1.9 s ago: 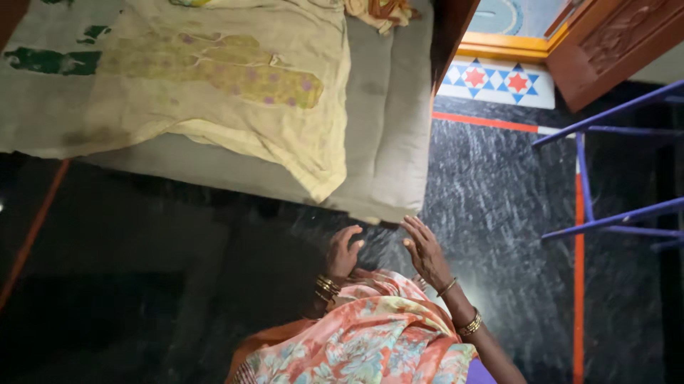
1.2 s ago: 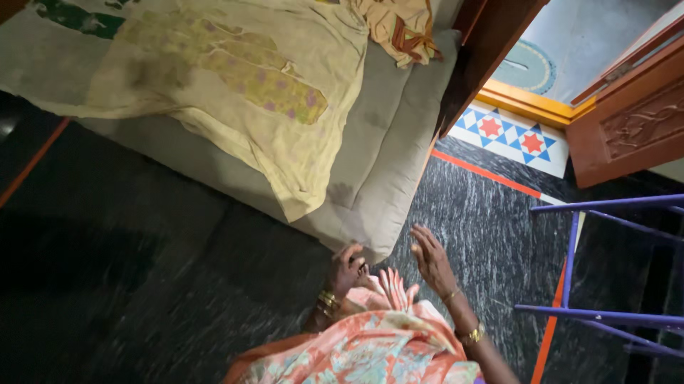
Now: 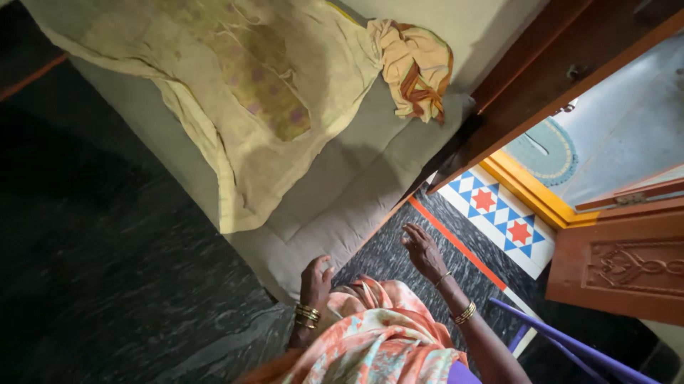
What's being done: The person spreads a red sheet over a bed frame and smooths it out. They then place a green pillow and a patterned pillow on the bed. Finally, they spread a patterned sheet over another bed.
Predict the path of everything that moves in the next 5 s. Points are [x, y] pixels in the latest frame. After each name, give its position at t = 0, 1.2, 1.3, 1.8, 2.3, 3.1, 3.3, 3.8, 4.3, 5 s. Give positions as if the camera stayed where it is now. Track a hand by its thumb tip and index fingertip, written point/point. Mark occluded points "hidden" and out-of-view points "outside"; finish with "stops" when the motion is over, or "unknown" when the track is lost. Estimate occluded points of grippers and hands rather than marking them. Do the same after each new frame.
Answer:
peach cloth with rust border: [414, 66] [416, 54] [416, 55] [413, 58] [383, 130] [384, 150] [384, 152] [386, 148] [362, 161] [300, 219]
orange cloth with light blue patch: hidden hidden hidden hidden [417, 39] [416, 47] [416, 52] [422, 67] [390, 125] [347, 192]
left hand: [331, 269]/[326, 258] [350, 194]/[343, 187] [357, 189]/[349, 183] [367, 169]/[360, 164] [372, 174]/[359, 175] [387, 153]/[377, 145] [386, 154]/[377, 145] [385, 158]/[381, 145] [383, 186]/[374, 167] [341, 211]/[314, 189]
right hand: [403, 240]/[404, 227] [409, 109]/[420, 83] [409, 99]/[421, 72] [401, 80]/[416, 54] [389, 123]/[398, 99] [430, 65]/[448, 54] [429, 67]/[450, 55] [421, 121]/[425, 109] [394, 165]/[391, 147] [348, 221]/[332, 198]

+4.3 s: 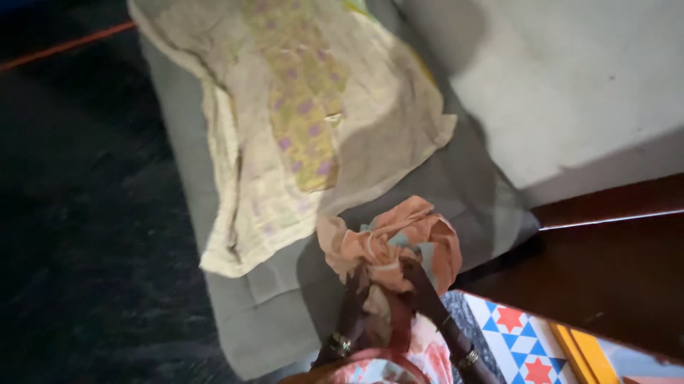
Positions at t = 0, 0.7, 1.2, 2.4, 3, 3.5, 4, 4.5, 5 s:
cream sheet with floral patch: [299, 107] [299, 107] [299, 107] [299, 107] [299, 107] [304, 124] [305, 123] [302, 123] [304, 145]
peach cloth with rust border: [361, 272] [233, 358] outside [165, 291] hidden hidden hidden hidden hidden
orange cloth with light blue patch: [411, 240] [316, 322] [289, 363] [163, 298] [189, 266] stops
left hand: [372, 314]/[370, 288] [287, 368]/[262, 333] outside [151, 320]/[141, 325] [238, 287]/[227, 277] [239, 252]/[211, 256] [246, 257]/[250, 266] [221, 285]/[220, 287] [222, 319]/[218, 321]
right hand: [397, 292]/[403, 268] [298, 370]/[291, 332] outside [195, 374]/[193, 355] [304, 268]/[307, 257] [377, 193]/[380, 181] [404, 162]/[414, 161] [429, 169]/[435, 162] [444, 215]/[450, 208]

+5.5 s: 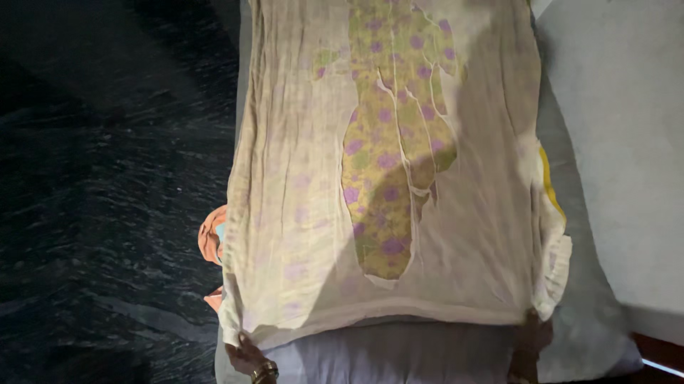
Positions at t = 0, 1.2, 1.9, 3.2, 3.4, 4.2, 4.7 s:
cream sheet with floral patch: [393, 160] [396, 179] [434, 178] [428, 180] [426, 180] [410, 193] [383, 189]
left hand: [238, 331]/[231, 337] [401, 288]/[391, 261] [431, 291]/[421, 261] [382, 320]/[385, 311] [380, 318]/[386, 311] [348, 269]/[336, 249] [310, 264]/[297, 245]
right hand: [532, 307]/[541, 306] [538, 311]/[543, 307] [614, 324]/[616, 325] [458, 322]/[452, 299] [462, 314]/[457, 300] [398, 256]/[405, 234] [390, 242]/[396, 221]

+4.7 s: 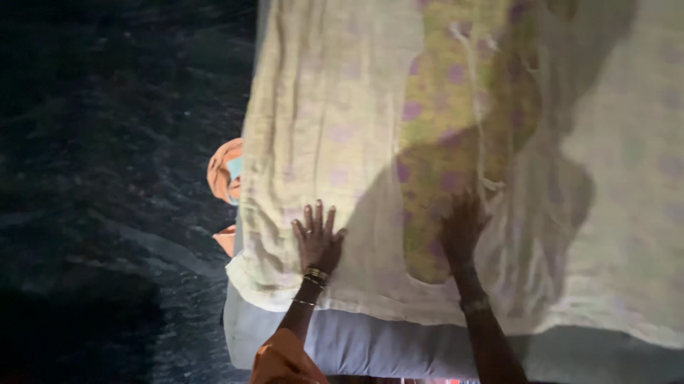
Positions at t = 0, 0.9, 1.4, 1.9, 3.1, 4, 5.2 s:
cream sheet with floral patch: [465, 160] [449, 91] [459, 63] [457, 74] [474, 145] [470, 70] [479, 49]
left hand: [345, 231]/[331, 207] [266, 65]/[257, 58] [265, 64]/[254, 63] [351, 117]/[350, 103] [483, 126]/[465, 100] [514, 108]/[505, 85] [513, 108]/[508, 83]
right hand: [442, 217]/[455, 195] [393, 146]/[404, 130] [393, 141]/[404, 124] [393, 136]/[404, 119] [619, 213]/[641, 199] [665, 84]/[681, 94] [627, 101]/[632, 88]

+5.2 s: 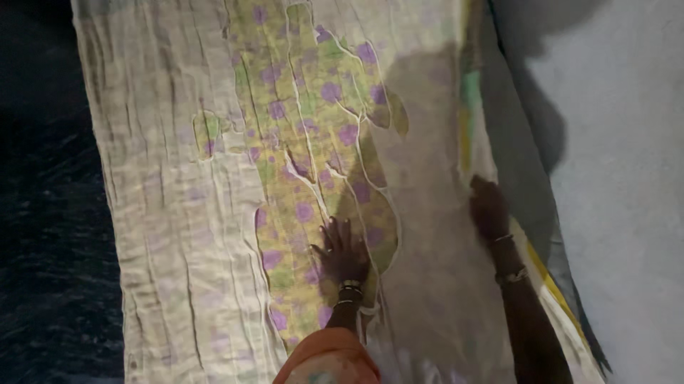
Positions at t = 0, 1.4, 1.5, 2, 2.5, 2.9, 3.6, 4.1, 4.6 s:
cream sheet with floral patch: [315, 187] [307, 179] [306, 178] [308, 191] [326, 227] [318, 231] [324, 267] [323, 269] [336, 260]
right hand: [476, 194]/[476, 181] [536, 156]/[546, 161] [526, 154]/[541, 159] [545, 169]/[554, 173] [559, 268]/[564, 261] [578, 355]/[585, 363] outside outside outside

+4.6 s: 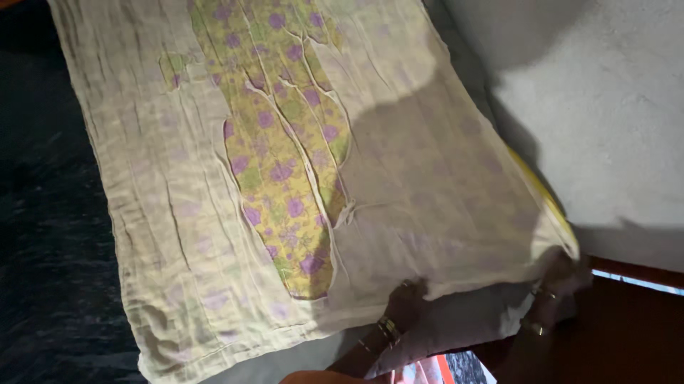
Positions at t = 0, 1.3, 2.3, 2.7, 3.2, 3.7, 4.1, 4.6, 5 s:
cream sheet with floral patch: [299, 165] [310, 179] [287, 176] [285, 171] [294, 174] [286, 181] [283, 180] [281, 174] [281, 174]
left hand: [427, 299]/[425, 285] [262, 292]/[241, 279] outside/[174, 366] outside/[180, 373] [144, 372]/[130, 364] outside outside outside outside
right hand: [556, 250]/[576, 251] [340, 271]/[343, 253] [324, 339]/[314, 320] [326, 341]/[317, 324] [327, 344]/[316, 326] [321, 344]/[311, 326] [317, 350]/[311, 329] outside/[301, 364] outside

